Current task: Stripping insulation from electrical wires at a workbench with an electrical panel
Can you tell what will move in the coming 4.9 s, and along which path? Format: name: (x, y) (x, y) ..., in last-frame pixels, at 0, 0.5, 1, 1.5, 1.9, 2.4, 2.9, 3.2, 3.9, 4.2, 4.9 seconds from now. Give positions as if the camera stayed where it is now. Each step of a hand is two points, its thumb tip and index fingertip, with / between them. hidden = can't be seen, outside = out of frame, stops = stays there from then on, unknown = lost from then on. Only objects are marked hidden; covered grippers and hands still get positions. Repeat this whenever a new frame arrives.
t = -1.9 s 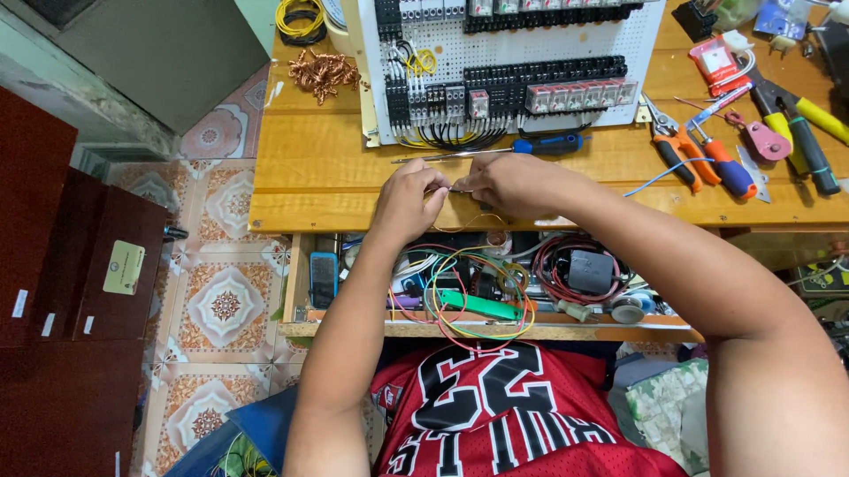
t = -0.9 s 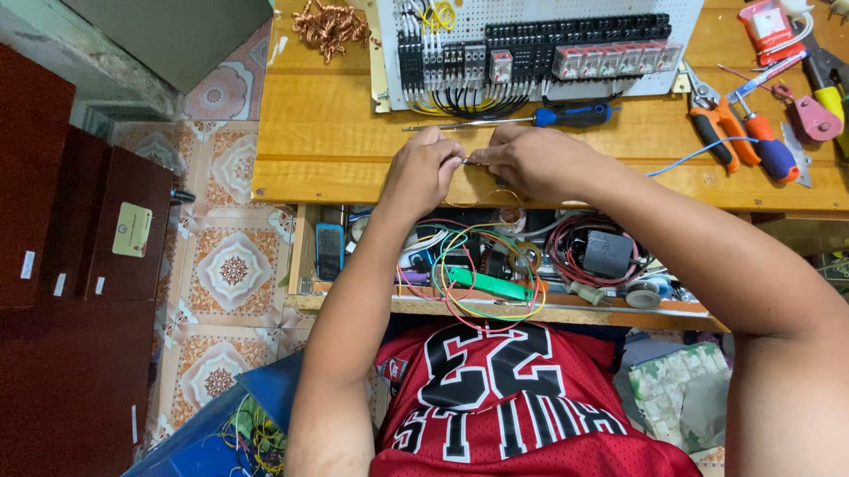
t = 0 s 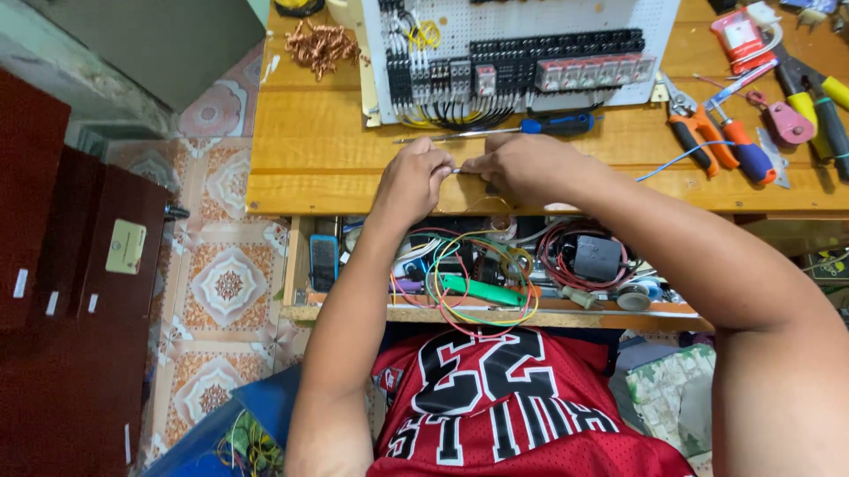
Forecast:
blue insulated copper wire: (456, 170) (459, 171) (463, 169) (467, 170) (470, 169) (474, 170) (478, 169) (480, 169) (488, 168) (491, 168) (528, 175)
silver utility knife: (517, 191) (518, 189) (535, 188) (539, 189) (545, 188) (548, 189) (560, 189) (564, 188) (581, 172) (589, 169) (606, 153)
right hand: (486, 179)/(476, 178) (490, 177)/(479, 174) (494, 175)/(484, 173) (500, 171)/(489, 168) (509, 173)/(496, 168) (511, 173)/(501, 169) (520, 170)/(509, 166) (523, 173)/(512, 167) (532, 171)/(520, 167) (537, 172)/(530, 171) (549, 156)/(537, 124)

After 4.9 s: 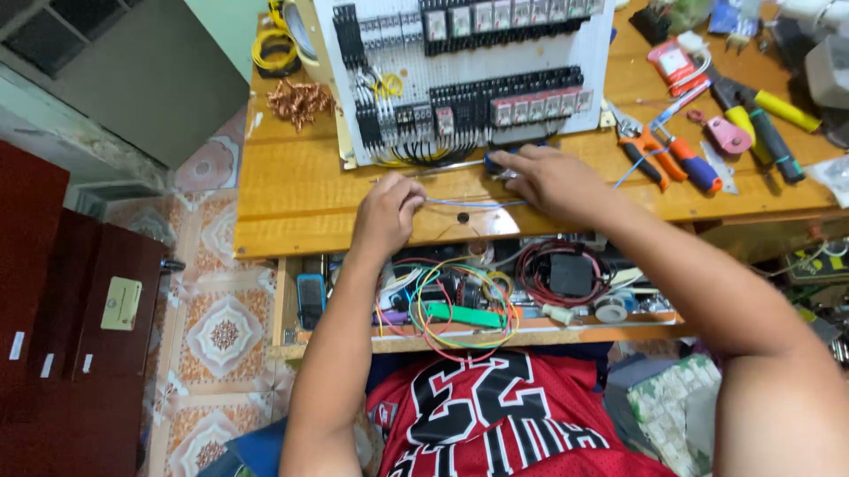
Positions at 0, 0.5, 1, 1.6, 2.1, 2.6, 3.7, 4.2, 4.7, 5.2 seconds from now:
blue insulated copper wire: (494, 204) (479, 232) (470, 246) (457, 239) (460, 224) (536, 189) (451, 184) (435, 188) (437, 199) (444, 219)
silver utility knife: (544, 179) (550, 191) (533, 198) stops
left hand: (422, 198)/(424, 197) (446, 206)/(451, 212) (446, 211)/(450, 209) (437, 197)/(443, 215) (433, 207)/(444, 231) (455, 236)/(446, 254) (372, 171)/(377, 195) (456, 218)/(464, 214) (509, 300)/(524, 287) (441, 203)/(445, 200)
right hand: (510, 185)/(496, 158) (467, 201)/(451, 182) (464, 212)/(465, 212) (463, 211)/(464, 209) (474, 197)/(484, 202) (615, 133)/(611, 131) (465, 208)/(448, 208) (460, 210)/(459, 222) (451, 214)/(445, 215) (450, 221)/(448, 228)

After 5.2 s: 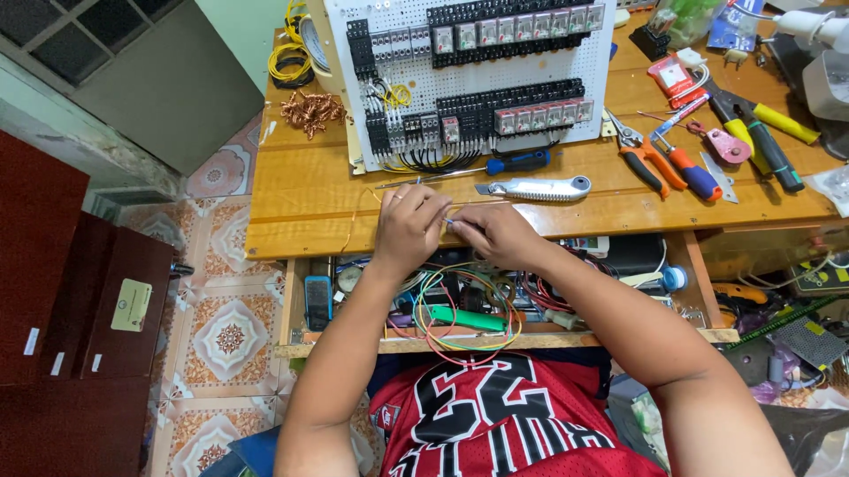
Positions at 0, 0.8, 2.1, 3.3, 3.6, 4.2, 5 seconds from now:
blue insulated copper wire: (448, 221) (452, 222) (466, 195) (474, 212) (488, 214) (452, 205) (450, 206)
silver utility knife: (536, 188) (536, 188) (536, 188) (510, 194) (500, 179) (468, 238) (473, 220)
left hand: (446, 205)/(450, 202) (448, 218)/(440, 218) (426, 209)/(421, 205) (424, 212)/(418, 210) stops
right hand: (455, 223)/(453, 230) (456, 222)/(451, 220) (529, 185)/(534, 182) (524, 199)/(527, 178) (535, 166)/(525, 143) (469, 216)/(472, 216) (477, 202)/(466, 192)

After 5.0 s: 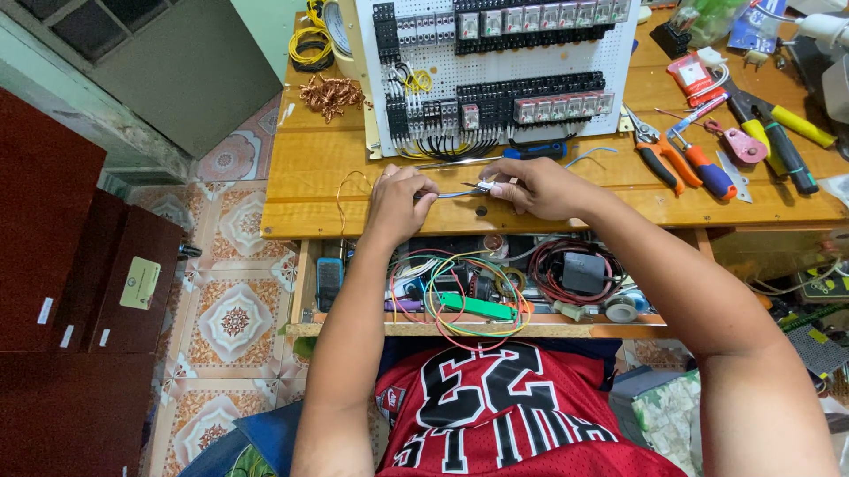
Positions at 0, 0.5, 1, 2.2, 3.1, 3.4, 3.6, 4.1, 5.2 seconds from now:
blue insulated copper wire: (467, 193) (460, 193) (463, 195) (445, 197) (447, 195) (445, 194) stops
silver utility knife: (511, 192) (499, 198) (500, 201) (477, 196) (481, 194) (478, 194) (474, 195) stops
right hand: (494, 191)/(484, 181) (481, 198)/(471, 187) (487, 204)/(471, 189) (466, 197)/(452, 191) stops

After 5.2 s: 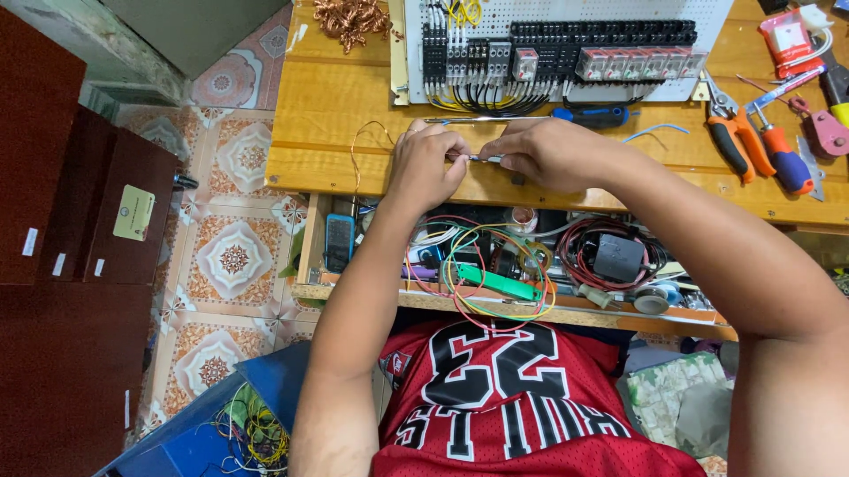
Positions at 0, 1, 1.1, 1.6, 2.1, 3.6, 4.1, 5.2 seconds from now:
blue insulated copper wire: (474, 158) (476, 158) (475, 157) (477, 157) (477, 157) (481, 156) (488, 156) (542, 152)
silver utility knife: (511, 162) (536, 175) (536, 175) (539, 175) (541, 176) (549, 171) (558, 172) (557, 189)
left hand: (464, 161)/(462, 159) (466, 161)/(464, 158) (467, 161)/(464, 159) (466, 160)/(463, 159) (466, 161)/(463, 159) (465, 160)/(464, 158) (465, 160)/(465, 157) (480, 129)/(478, 130)
right hand: (502, 163)/(486, 157) (502, 161)/(492, 160) (505, 163)/(493, 161) (506, 160)/(492, 157) (512, 164)/(498, 160) (514, 163)/(500, 158) (527, 163)/(511, 157) (517, 196)/(520, 190)

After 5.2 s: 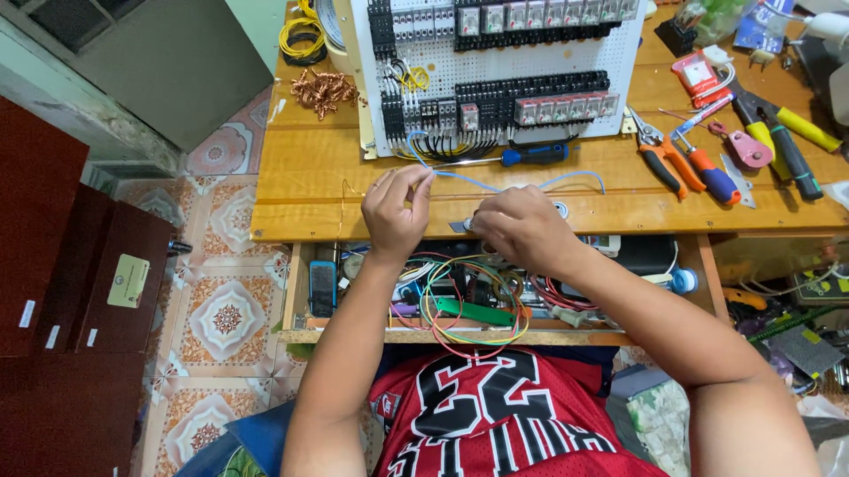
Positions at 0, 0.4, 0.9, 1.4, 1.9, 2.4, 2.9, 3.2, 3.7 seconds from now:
blue insulated copper wire: (488, 187) (438, 146) (460, 168) (470, 134) (460, 150) (457, 171) (477, 178) (487, 185) (490, 196)
left hand: (432, 172)/(431, 173) (448, 185)/(440, 194) (454, 185)/(441, 220) (461, 185)/(440, 220) (410, 166)/(400, 200) (446, 170)/(443, 163) (447, 184)/(442, 182) (446, 189)/(444, 191) (447, 194)/(448, 200)
right hand: (475, 227)/(477, 222) (432, 166)/(430, 165) (463, 131)/(468, 136) (484, 62)/(489, 73) (476, 153)/(471, 148) (467, 174)/(469, 172) (503, 174)/(502, 172) (523, 181)/(527, 175) (523, 196)/(528, 188)

